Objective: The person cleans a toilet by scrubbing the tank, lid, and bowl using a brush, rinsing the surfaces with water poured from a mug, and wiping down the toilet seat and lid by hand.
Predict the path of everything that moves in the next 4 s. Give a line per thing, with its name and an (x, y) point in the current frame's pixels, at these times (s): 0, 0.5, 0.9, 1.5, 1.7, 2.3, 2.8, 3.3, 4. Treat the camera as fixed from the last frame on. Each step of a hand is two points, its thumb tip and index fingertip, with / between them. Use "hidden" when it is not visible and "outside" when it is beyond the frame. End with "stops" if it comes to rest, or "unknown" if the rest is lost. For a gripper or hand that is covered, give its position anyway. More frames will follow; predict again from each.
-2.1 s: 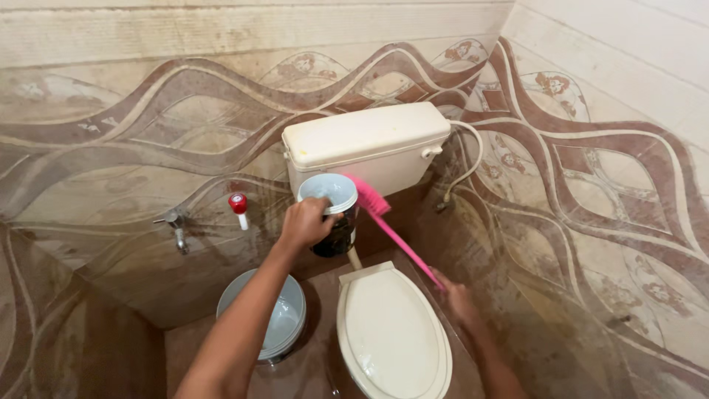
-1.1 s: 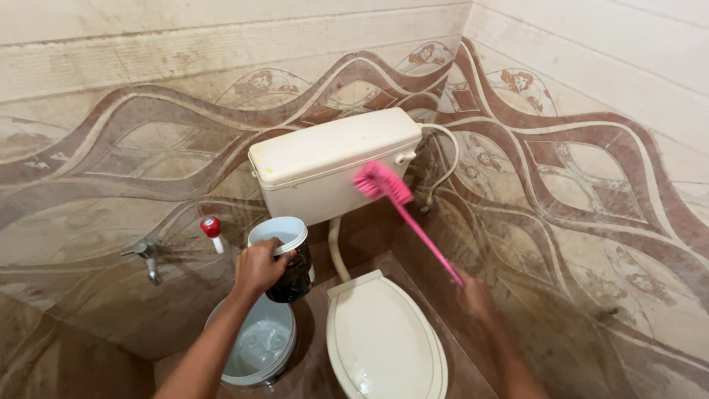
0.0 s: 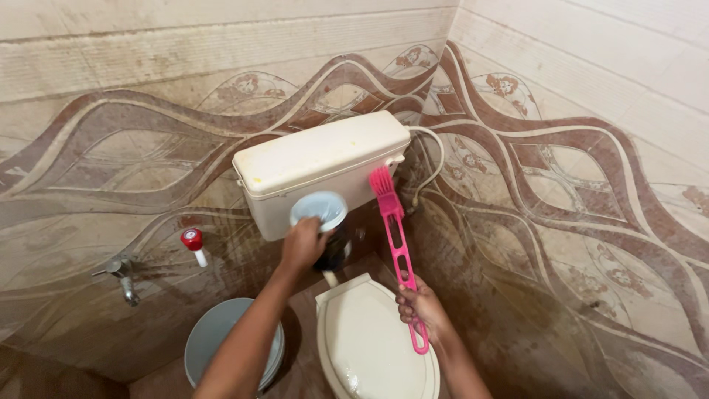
pink toilet brush: (398, 246) (403, 247) (410, 237) (389, 242) (394, 219) (369, 236) (353, 254) (339, 265) (302, 282)
black mug with pale blue interior: (323, 231) (296, 282) (361, 210) (261, 307) (272, 301) (286, 310) (277, 311) (277, 320) (267, 322)
left hand: (331, 230)/(320, 225) (309, 274)/(301, 266) (367, 213)/(357, 204) (268, 304)/(255, 301) (278, 302)/(267, 297) (292, 310)/(284, 304) (283, 314)/(273, 308) (285, 322)/(275, 317) (276, 325)/(267, 322)
right hand: (401, 285)/(400, 274) (397, 282)/(397, 273) (403, 272)/(405, 261) (381, 281)/(380, 272) (382, 251)/(385, 248) (359, 275)/(363, 263) (339, 299)/(343, 284) (334, 300)/(336, 290) (295, 306)/(297, 305)

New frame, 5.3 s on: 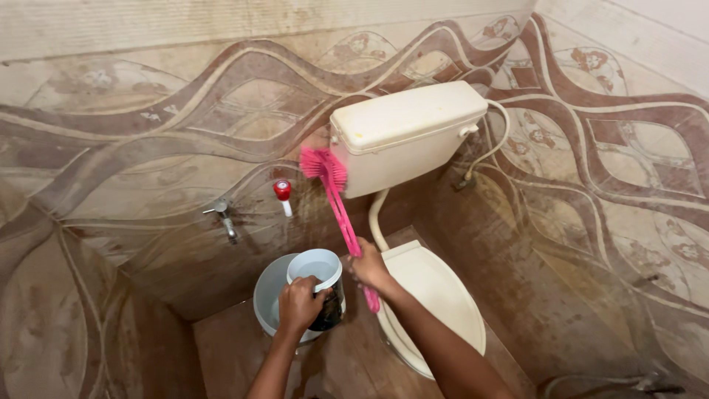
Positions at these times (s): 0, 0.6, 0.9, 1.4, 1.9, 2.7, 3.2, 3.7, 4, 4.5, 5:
pink toilet brush: (343, 219) (354, 216) (351, 227) (391, 270) (408, 273) (427, 291) (448, 304) (450, 343) (459, 372) stops
black mug with pale blue interior: (318, 288) (312, 287) (320, 284) (317, 253) (328, 209) (374, 184) (296, 304) (367, 315) (361, 351) (404, 339) (369, 361)
left hand: (328, 289)/(319, 284) (323, 287)/(312, 285) (328, 286)/(318, 280) (331, 240)/(323, 230) (335, 210)/(324, 200) (375, 193)/(366, 185) (303, 308)/(301, 299) (365, 330)/(360, 323) (367, 356)/(365, 345) (402, 357)/(397, 352) (382, 362)/(379, 355)
right hand: (354, 259)/(351, 242) (367, 272)/(368, 249) (359, 272)/(359, 255) (403, 304)/(400, 287) (419, 311)/(418, 292) (434, 326)/(434, 309) (448, 327)/(445, 328) (454, 374)/(449, 369) outside/(459, 386) outside/(467, 392) outside/(467, 395)

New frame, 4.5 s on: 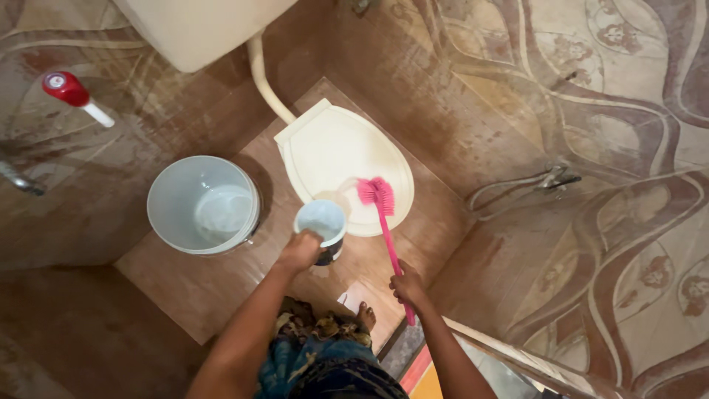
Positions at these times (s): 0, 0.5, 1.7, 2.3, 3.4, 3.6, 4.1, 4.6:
pink toilet brush: (389, 242) (389, 242) (391, 238) (390, 241) (416, 249) (421, 246) (379, 235) (398, 252)
black mug with pale blue interior: (322, 232) (291, 265) (342, 241) (301, 235) (296, 249) (287, 250) (284, 252) (288, 255)
left hand: (324, 250)/(319, 246) (304, 261)/(302, 255) (357, 244)/(348, 232) (312, 242)/(302, 236) (306, 252)/(301, 249) (298, 254)/(292, 251) (288, 254)/(294, 242) (297, 256)/(306, 252)
right hand: (395, 278)/(397, 258) (398, 281)/(397, 260) (392, 273)/(394, 259) (397, 281)/(398, 264) (413, 273)/(414, 269) (420, 268)/(419, 267) (382, 261)/(381, 255) (395, 283)/(405, 272)

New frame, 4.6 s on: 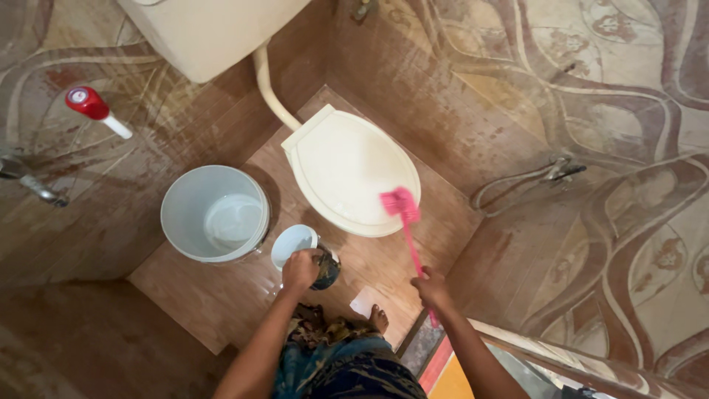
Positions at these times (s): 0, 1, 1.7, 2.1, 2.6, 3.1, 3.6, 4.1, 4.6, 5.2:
pink toilet brush: (412, 249) (449, 251) (418, 234) (397, 211) (407, 253) (429, 249) (446, 247) (449, 227) (333, 134) (339, 200)
black mug with pale blue interior: (307, 256) (311, 260) (315, 254) (301, 259) (303, 259) (303, 261) (316, 253) (320, 237) (282, 243) (278, 258)
cream toilet lid: (354, 171) (354, 171) (354, 171) (354, 171) (354, 171) (354, 171) (354, 171) (352, 159) (282, 89) (280, 82)
left hand: (316, 257)/(324, 253) (319, 259)/(325, 256) (324, 255)/(331, 251) (308, 260)/(316, 256) (309, 261)/(314, 256) (311, 262)/(317, 257) (322, 254)/(329, 250) (328, 237)/(334, 235) (290, 242)/(297, 237) (283, 244)/(293, 227)
right hand: (411, 280)/(420, 269) (454, 273)/(454, 278) (443, 273)/(435, 262) (402, 244)/(405, 228) (388, 281)/(396, 274) (421, 276)/(424, 275) (447, 282)/(446, 270) (459, 274)/(454, 255) (339, 174)/(339, 161) (353, 227)/(348, 220)

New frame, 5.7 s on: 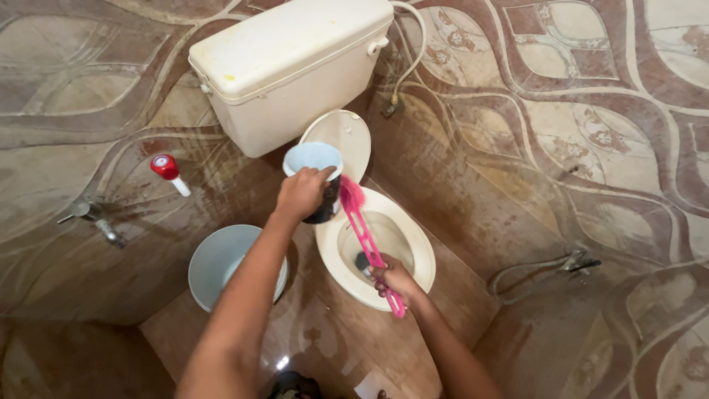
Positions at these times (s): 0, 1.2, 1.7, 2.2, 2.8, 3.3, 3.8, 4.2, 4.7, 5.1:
pink toilet brush: (367, 239) (325, 246) (320, 234) (346, 243) (357, 221) (350, 200) (364, 198) (353, 242) (344, 214) (342, 204)
black mug with pale blue interior: (315, 181) (262, 287) (274, 288) (303, 266) (289, 282) (297, 261) (302, 270) (303, 275) (311, 271) (287, 289)
left hand: (327, 185)/(334, 171) (269, 284)/(267, 276) (276, 282)/(274, 272) (307, 261)/(305, 253) (290, 278)/(289, 268) (300, 268)/(298, 259) (303, 272)/(301, 264) (305, 279)/(303, 271) (315, 278)/(312, 269) (292, 292)/(290, 283)
right hand: (369, 271)/(365, 260) (326, 279)/(325, 276) (318, 274)/(321, 273) (345, 261)/(349, 262) (349, 241)/(350, 243) (340, 231)/(346, 227) (358, 232)/(361, 230) (346, 266)/(350, 266) (340, 249)/(344, 248) (330, 236)/(333, 236)

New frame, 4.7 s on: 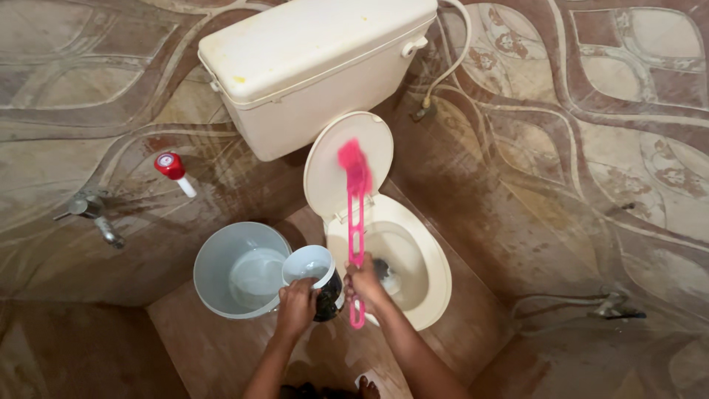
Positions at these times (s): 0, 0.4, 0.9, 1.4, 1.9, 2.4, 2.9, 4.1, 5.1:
pink toilet brush: (356, 226) (355, 215) (342, 262) (421, 260) (422, 269) (417, 292) (433, 296) (377, 289) (382, 297)
black mug with pale blue interior: (315, 283) (288, 298) (288, 292) (295, 302) (303, 305) (297, 309) (276, 325) (301, 324) (329, 316)
left hand: (317, 291)/(316, 281) (293, 302)/(291, 292) (293, 302)/(291, 293) (299, 311)/(298, 301) (305, 314)/(303, 303) (300, 320)/(299, 309) (278, 337)/(277, 326) (307, 329)/(307, 320) (336, 324)/(338, 316)
right hand: (347, 264)/(352, 263) (338, 248)/(342, 248) (342, 308)/(346, 295) (417, 282)/(426, 275) (422, 293)/(428, 283) (417, 327)/(421, 313) (416, 326)/(419, 314) (390, 333)/(390, 324) (401, 338)/(398, 320)

